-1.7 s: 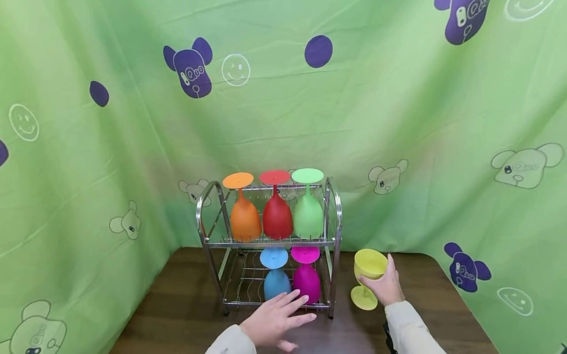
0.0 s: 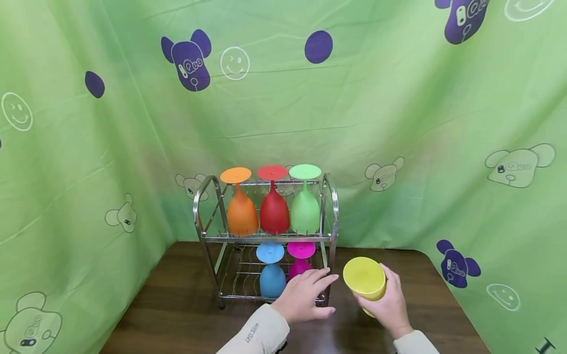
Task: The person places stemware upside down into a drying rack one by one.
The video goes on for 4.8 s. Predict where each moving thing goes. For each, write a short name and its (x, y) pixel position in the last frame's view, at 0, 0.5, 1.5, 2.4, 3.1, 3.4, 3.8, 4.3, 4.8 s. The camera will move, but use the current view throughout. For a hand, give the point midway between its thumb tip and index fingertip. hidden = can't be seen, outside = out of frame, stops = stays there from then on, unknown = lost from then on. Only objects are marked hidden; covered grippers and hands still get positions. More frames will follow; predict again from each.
yellow plastic wine glass: (366, 284) (341, 292) (330, 288) (325, 284) (320, 277) (316, 279) (300, 294) (258, 301) (251, 288)
left hand: (350, 292) (351, 287) (332, 289) (315, 294) (314, 294) (242, 261) (211, 250) (224, 240) (223, 242)
right hand: (383, 281) (360, 291) (335, 292) (356, 279) (342, 267) (339, 270) (319, 290) (273, 303) (264, 289)

